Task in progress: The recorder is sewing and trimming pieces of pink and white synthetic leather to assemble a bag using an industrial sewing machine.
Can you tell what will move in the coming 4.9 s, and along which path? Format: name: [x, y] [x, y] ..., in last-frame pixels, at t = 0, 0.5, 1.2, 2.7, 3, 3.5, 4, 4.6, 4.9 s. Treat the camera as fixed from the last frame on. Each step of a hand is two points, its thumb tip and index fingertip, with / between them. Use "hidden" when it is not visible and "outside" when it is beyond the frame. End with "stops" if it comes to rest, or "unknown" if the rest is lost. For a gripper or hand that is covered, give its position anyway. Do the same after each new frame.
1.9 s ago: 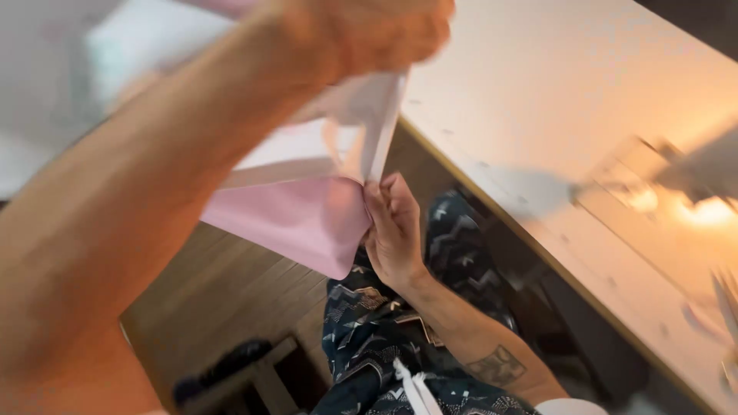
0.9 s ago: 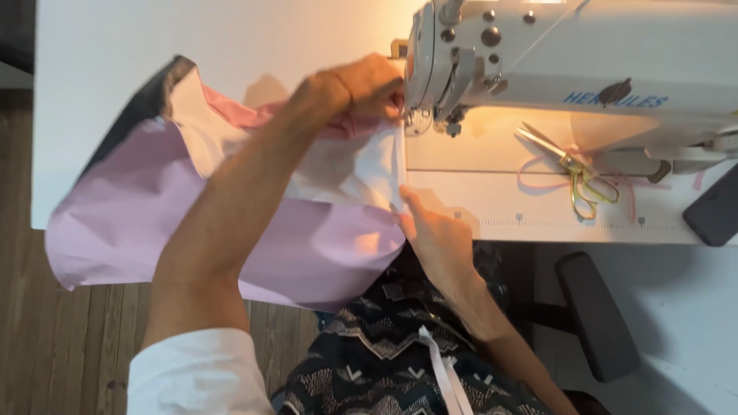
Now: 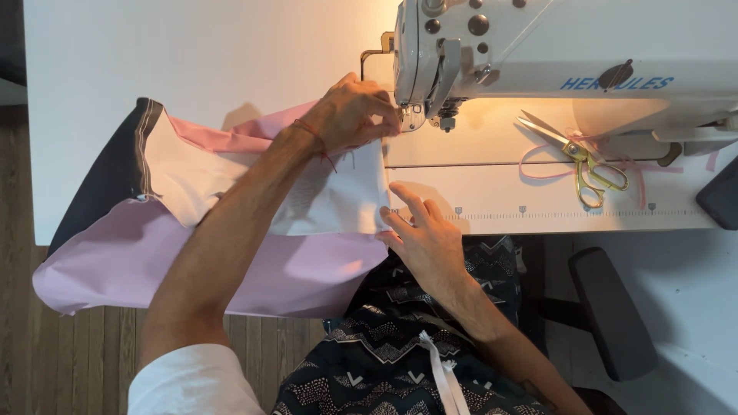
pink and white synthetic leather bag: [202, 213] [204, 212] [206, 213] [206, 201] [211, 197] [214, 194] [215, 189] [223, 190] [229, 192]
left hand: [393, 132]/[391, 133] [381, 100]/[375, 102] [382, 109]/[375, 106] [382, 112]/[379, 104] [388, 100]/[386, 92] [389, 98]/[393, 83] [392, 98]/[391, 87] [377, 189]/[380, 135] [376, 191]/[386, 120]
right hand: [381, 241]/[386, 215] [381, 241]/[386, 215] [382, 242]/[387, 218] [396, 228]/[402, 204] [395, 225]/[402, 200] [394, 225]/[400, 198] stops

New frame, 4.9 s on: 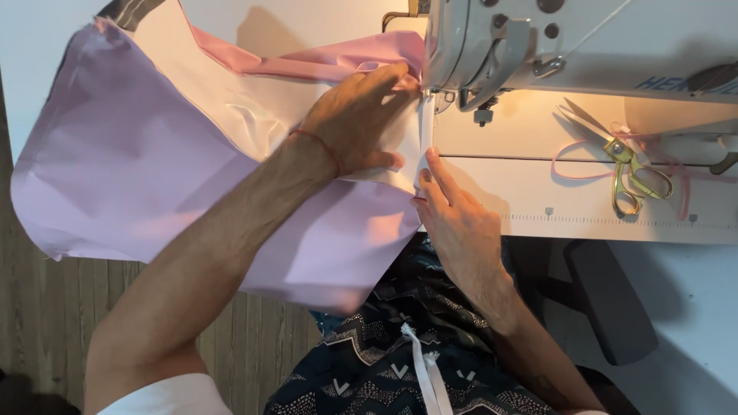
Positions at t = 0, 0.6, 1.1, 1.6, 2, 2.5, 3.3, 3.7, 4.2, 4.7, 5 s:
pink and white synthetic leather bag: [231, 159] [238, 142] [239, 141] [226, 139] [238, 137] [238, 134] [239, 128] [242, 129] [244, 125] [239, 116] [233, 114]
left hand: [395, 170]/[415, 90] [403, 161]/[429, 108] [407, 158]/[434, 103] [424, 159]/[421, 103] [428, 165]/[426, 95] [431, 161]/[432, 97] [431, 156]/[430, 98] [431, 158]/[425, 104] [433, 153]/[424, 99] [433, 134]/[439, 66] [429, 123]/[433, 60]
right hand: [415, 207]/[427, 178] [417, 201]/[426, 172] [413, 210]/[430, 180] [404, 220]/[414, 190] [492, 203]/[526, 173] [672, 150]/outside [675, 162]/[688, 147] [672, 157]/[722, 135] [674, 160]/outside [544, 191]/[578, 163] [415, 187]/[436, 146]

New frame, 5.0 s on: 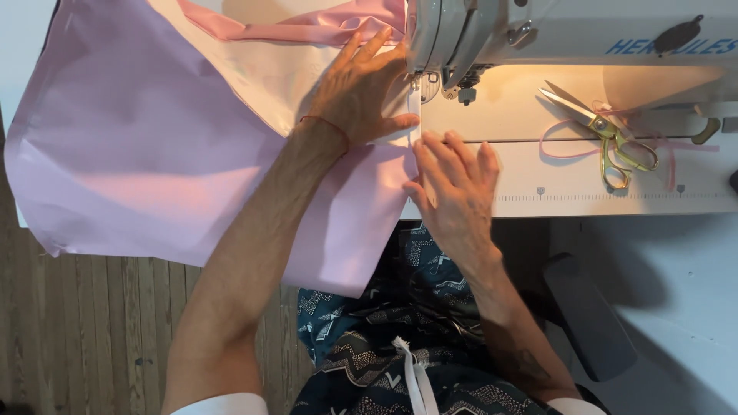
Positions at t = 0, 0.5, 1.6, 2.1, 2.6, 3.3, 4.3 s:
pink and white synthetic leather bag: [219, 127] [215, 115] [212, 110] [232, 119] [275, 152] [260, 130] [250, 130]
left hand: [415, 124]/[414, 62] [414, 111]/[408, 52] [402, 129]/[402, 77] [358, 119]/[364, 105] [408, 180]/[416, 115] [419, 108]/[430, 50] [420, 109]/[428, 50]
right hand: [406, 187]/[424, 145] [397, 177]/[415, 134] [409, 169]/[430, 130] [417, 162]/[407, 154] [435, 175]/[452, 136] [434, 170]/[443, 135] [435, 168]/[443, 131]

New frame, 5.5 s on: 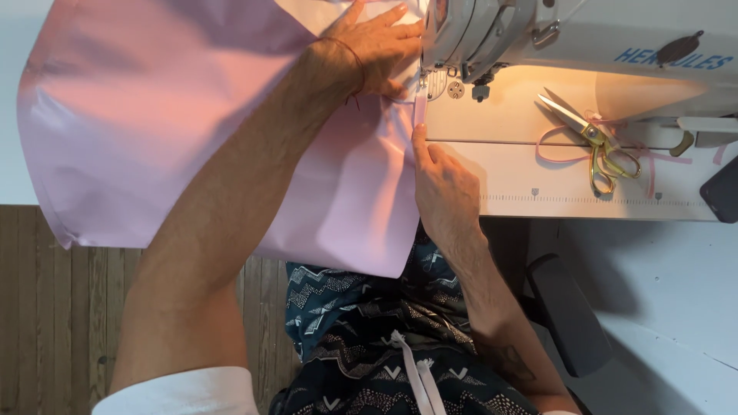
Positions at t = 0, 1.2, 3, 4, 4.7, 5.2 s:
left hand: [396, 98]/[431, 43] [403, 86]/[405, 48] unknown
right hand: [430, 175]/[423, 128] [433, 163]/[430, 112] [420, 171]/[418, 131] [426, 197]/[419, 151] [425, 183]/[421, 141] [426, 163]/[424, 121]

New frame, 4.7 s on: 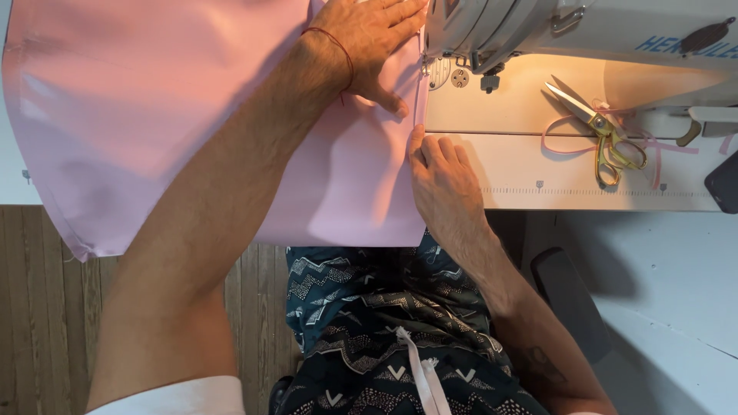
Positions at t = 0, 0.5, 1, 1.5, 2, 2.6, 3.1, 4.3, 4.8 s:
pink and white synthetic leather bag: [213, 98] [215, 82] [218, 78] [216, 78] [217, 84] [218, 74] [220, 62] [228, 49] [231, 34]
right hand: [425, 171]/[421, 126] [427, 149]/[424, 105] [429, 144]/[430, 100] [420, 167]/[425, 128] [430, 181]/[424, 131] [431, 163]/[427, 110] [430, 145]/[434, 94] [433, 167]/[429, 117] [431, 157]/[432, 105]

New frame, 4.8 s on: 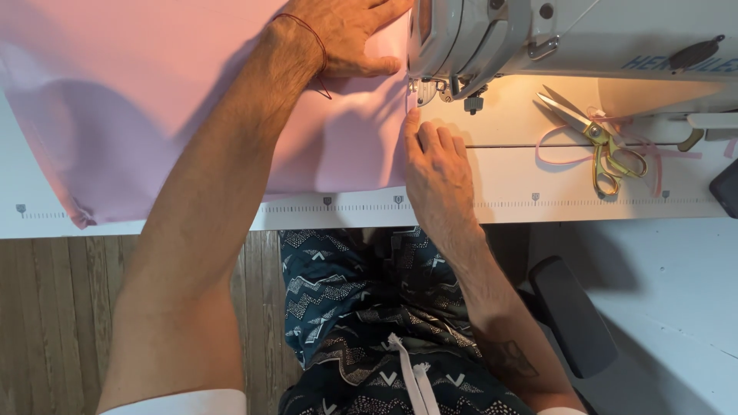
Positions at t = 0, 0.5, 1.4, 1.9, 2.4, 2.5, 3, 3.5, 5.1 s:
pink and white synthetic leather bag: [208, 55] [215, 49] [264, 70] [224, 80] [215, 95] [226, 85] [229, 83] [229, 92] [210, 79]
right hand: [420, 163]/[417, 111] [418, 154]/[416, 105] [437, 176]/[446, 167] [399, 205]/[409, 184] [416, 211]/[417, 193] [418, 211]/[418, 195] [418, 214]/[422, 185] [417, 213]/[422, 185] [420, 185]/[425, 182]

